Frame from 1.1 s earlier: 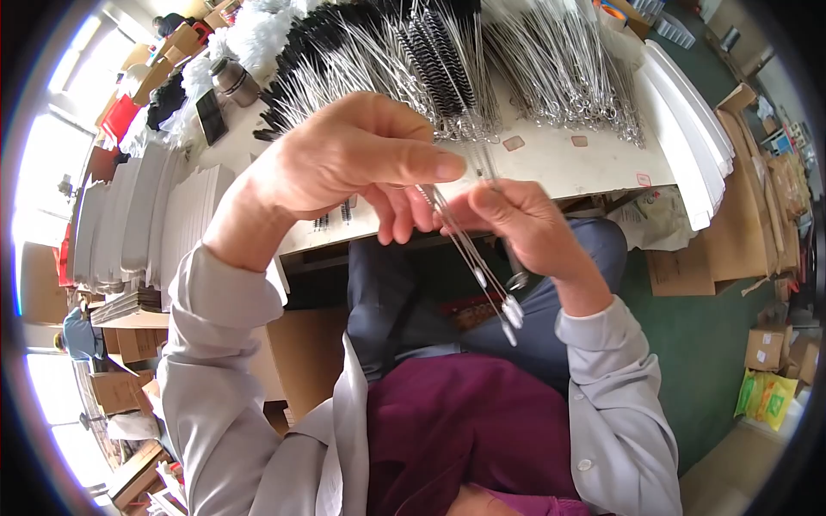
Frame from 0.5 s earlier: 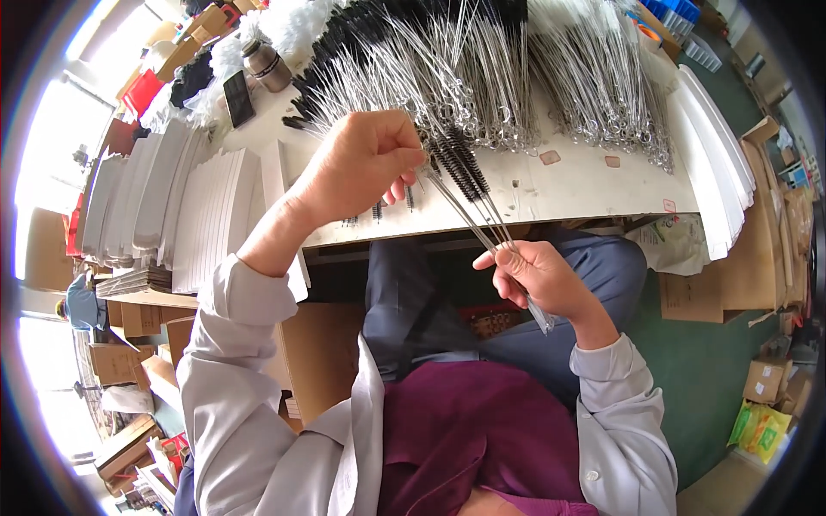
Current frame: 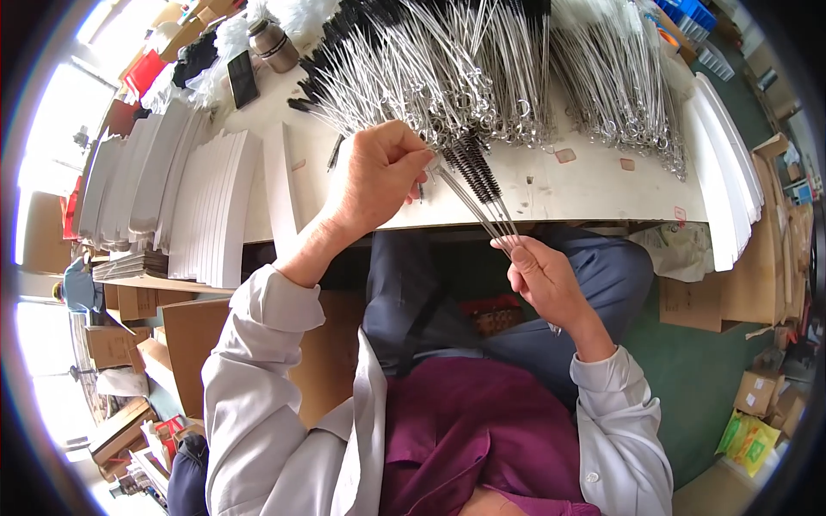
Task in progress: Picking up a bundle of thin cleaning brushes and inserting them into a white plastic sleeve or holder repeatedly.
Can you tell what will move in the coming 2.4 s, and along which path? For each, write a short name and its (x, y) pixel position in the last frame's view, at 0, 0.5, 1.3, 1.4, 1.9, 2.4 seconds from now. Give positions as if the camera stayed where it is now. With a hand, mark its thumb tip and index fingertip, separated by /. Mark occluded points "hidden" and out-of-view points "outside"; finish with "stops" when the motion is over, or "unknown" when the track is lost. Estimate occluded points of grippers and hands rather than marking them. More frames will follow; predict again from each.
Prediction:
bundle of black-bristled wire brushes: (502, 222) (500, 244) (436, 285) (433, 290) (437, 290) (439, 284)
bunch of thin white-tipped wire brushes: (483, 219) (495, 245) (432, 287) (428, 292) (432, 292) (436, 286)
long white sleeve box: (280, 187) (280, 187) (257, 207) (264, 204) (274, 205) (278, 206)
left hand: (429, 156)/(424, 165) (352, 207)/(329, 194) (297, 206)/(302, 189) (306, 200)/(310, 181) (312, 193)/(318, 180) (327, 203)/(338, 190)
right hand: (515, 245)/(494, 259) (509, 261)/(506, 283) (462, 300)/(470, 333) (459, 304)/(469, 337) (465, 306)/(474, 330) (468, 296)/(482, 329)

